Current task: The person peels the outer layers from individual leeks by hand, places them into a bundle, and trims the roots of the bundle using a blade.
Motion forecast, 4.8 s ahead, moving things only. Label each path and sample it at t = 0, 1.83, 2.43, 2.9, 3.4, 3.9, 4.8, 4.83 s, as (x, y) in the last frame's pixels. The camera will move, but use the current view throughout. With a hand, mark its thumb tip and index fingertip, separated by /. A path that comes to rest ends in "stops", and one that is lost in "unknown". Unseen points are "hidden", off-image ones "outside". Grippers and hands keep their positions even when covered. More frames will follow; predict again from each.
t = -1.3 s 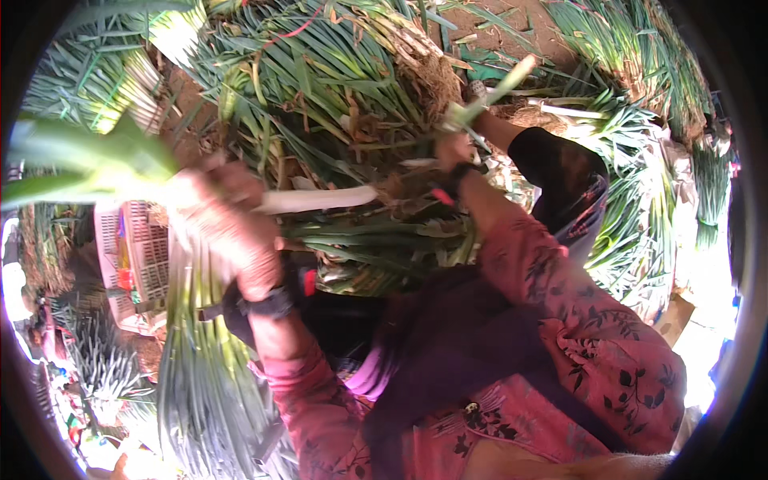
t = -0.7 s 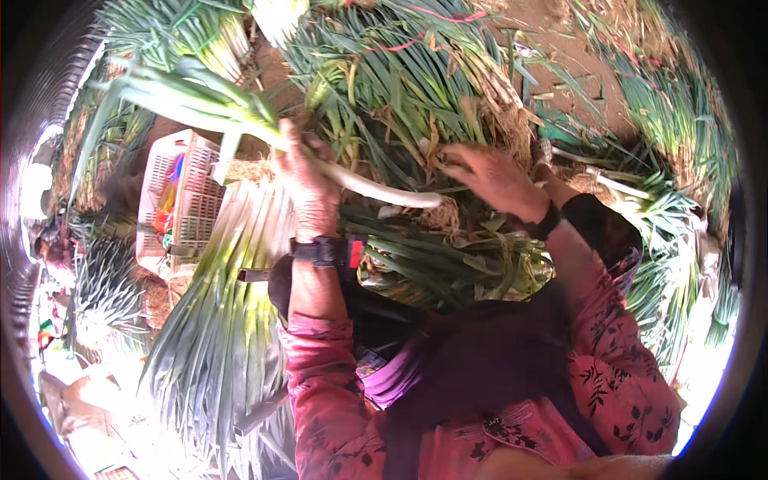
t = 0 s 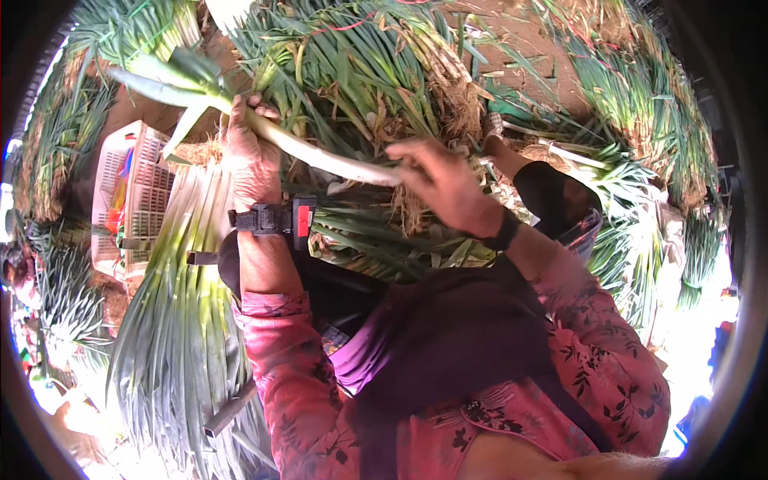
leek with a curved white stalk: (262, 125) (295, 88) (308, 90) (298, 98) (236, 120) (158, 292) (176, 265) (177, 264)
left hand: (237, 96)/(241, 94) (254, 74)/(273, 73) (259, 69)/(283, 69) (252, 73)/(299, 55) (201, 81)/(218, 73) (148, 339)/(163, 320) (182, 301)/(163, 265) (181, 302)/(163, 265)
right hand: (399, 173)/(398, 153) (473, 178)/(473, 173) (428, 143)/(427, 130) (421, 162)/(416, 144) (359, 207)/(352, 189) (191, 195)/(183, 197) (210, 175)/(205, 175) (209, 175)/(204, 175)

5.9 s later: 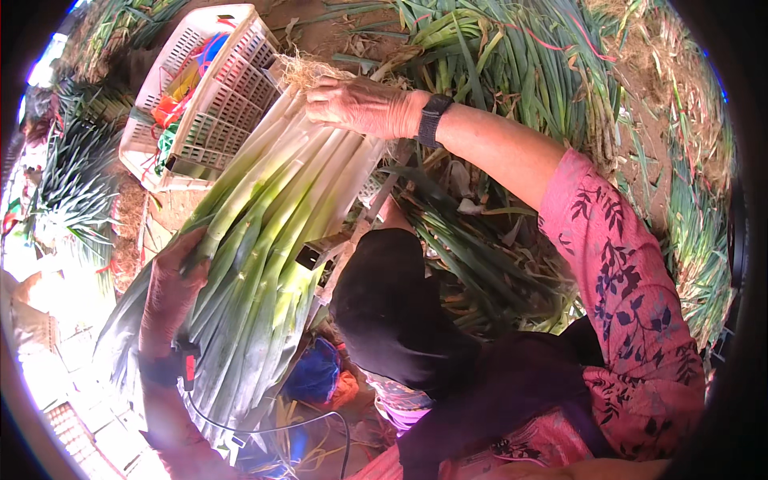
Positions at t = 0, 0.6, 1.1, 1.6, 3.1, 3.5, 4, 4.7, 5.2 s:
left hand: (201, 265)/(202, 231) (196, 268)/(199, 231) (208, 266)/(206, 228) (198, 265)/(195, 233) (243, 273)/(217, 228) (248, 261)/(216, 224) (220, 255)/(201, 224) (602, 218)/(606, 202) (572, 220)/(577, 198)
right hand: (330, 124)/(314, 112) (329, 101)/(322, 88) (429, 27)/(416, 23) (271, 154)/(256, 146) (324, 174)/(320, 153) (318, 169)/(316, 158) (319, 175)/(312, 154) (536, 230)/(534, 226) (597, 138)/(598, 137)

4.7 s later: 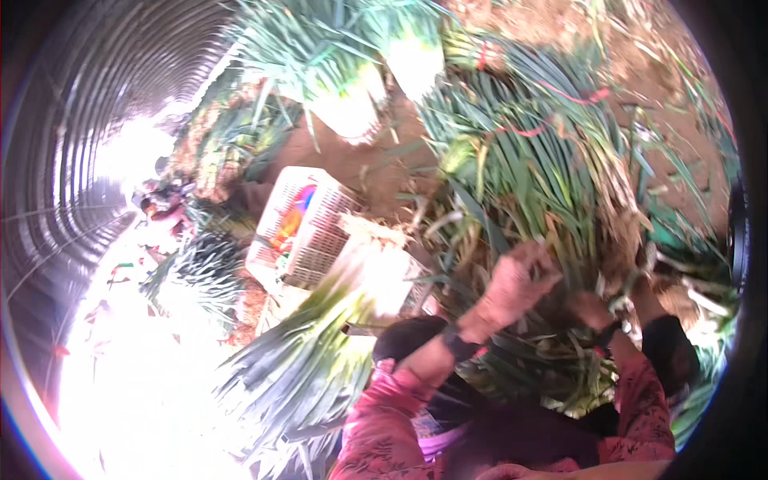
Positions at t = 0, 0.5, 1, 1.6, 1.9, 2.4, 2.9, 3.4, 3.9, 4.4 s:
leek with broad fanned leaves: hidden hidden (561, 217) (461, 226) (426, 221) (381, 205) (474, 212) (467, 199) (386, 206) (431, 210)
left hand: (552, 279)/(546, 264) (546, 288)/(550, 267) (539, 266)/(543, 252) (448, 209)/(453, 201) (418, 208)/(431, 199) (350, 202)/(369, 184) (465, 219)/(460, 186) (471, 236)/(457, 223) (380, 216)/(372, 207) (434, 237)/(438, 233)
right hand: (571, 303)/(574, 299) (630, 182)/(634, 179) (548, 300)/(544, 291) (489, 315)/(494, 310) (495, 260)/(480, 237) (562, 322)/(560, 314) (491, 329)/(493, 325) (476, 315)/(480, 317) (436, 293)/(443, 287) (468, 252)/(473, 243)

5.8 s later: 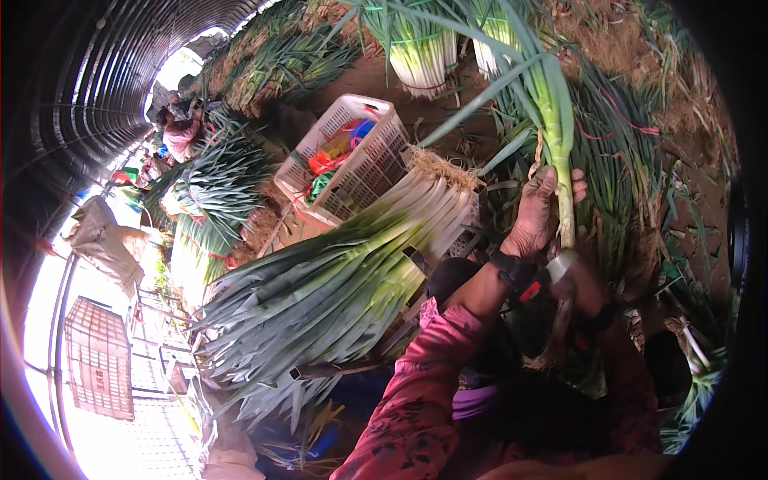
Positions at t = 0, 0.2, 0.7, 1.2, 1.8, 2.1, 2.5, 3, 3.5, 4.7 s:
leek with broad fanned leaves: (562, 166) (573, 164) (571, 164) (486, 54) (621, 226) (630, 211) (626, 205) (593, 190) (596, 191) (572, 158)
blue-green outer leek leaf: (506, 151) (505, 145) (497, 163) (411, 104) (553, 204) (570, 269) (577, 223) hidden hidden hidden
left hand: (552, 166)/(566, 166) (564, 173)/(567, 158) (565, 169)/(553, 154) (484, 63)/(468, 67) (610, 240)/(606, 229) (628, 248)/(628, 237) (632, 271)/(631, 259) (597, 209)/(584, 183) (606, 214)/(600, 203) (526, 162)/(531, 160)
right hand: (563, 253)/(556, 254) (575, 262)/(562, 264) (565, 253)/(562, 243) (520, 150)/(514, 151) (592, 300)/(592, 292) (604, 298)/(605, 283) (610, 259)/(609, 247) (584, 261)/(591, 240) (586, 273)/(589, 260) (577, 261)/(585, 247)

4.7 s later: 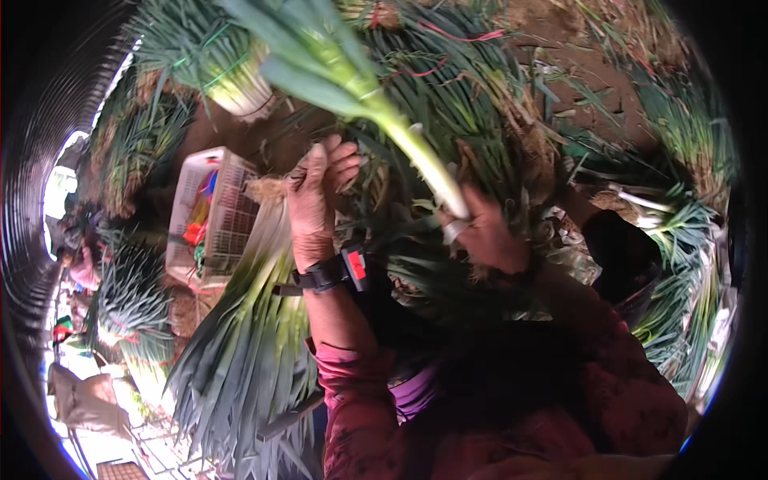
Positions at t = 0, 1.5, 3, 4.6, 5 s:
leek with broad fanned leaves: (384, 114) (388, 152) (309, 147) (344, 134) (319, 161)
left hand: (328, 152)/(341, 142) (351, 125)/(379, 122) (291, 135)/(316, 137) (337, 114)/(340, 106) (307, 134)/(316, 145)
right hand: (442, 217)/(446, 197) (433, 175)/(431, 175) (398, 208)/(396, 200) (439, 211)/(446, 194) (429, 218)/(431, 208)

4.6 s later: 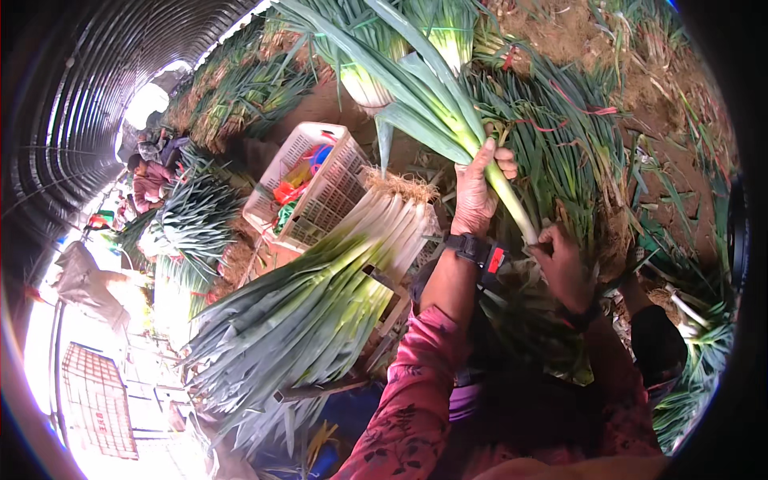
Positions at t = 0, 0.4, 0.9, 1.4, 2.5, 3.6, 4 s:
leek with broad fanned leaves: (484, 158) (459, 172) (463, 172) (461, 167) (431, 175) (446, 181) (430, 170)
left hand: (489, 140)/(490, 134) (457, 146)/(459, 158) (454, 142)/(456, 145) (435, 136)/(447, 141) (389, 149)/(404, 145) (392, 149)/(416, 146) (387, 146)/(405, 132)
right hand: (533, 252)/(544, 239) (525, 255)/(530, 246) (525, 244)/(538, 231) (558, 268)/(558, 233) (580, 283)/(579, 274) (562, 290)/(566, 284) (578, 261)/(580, 253)

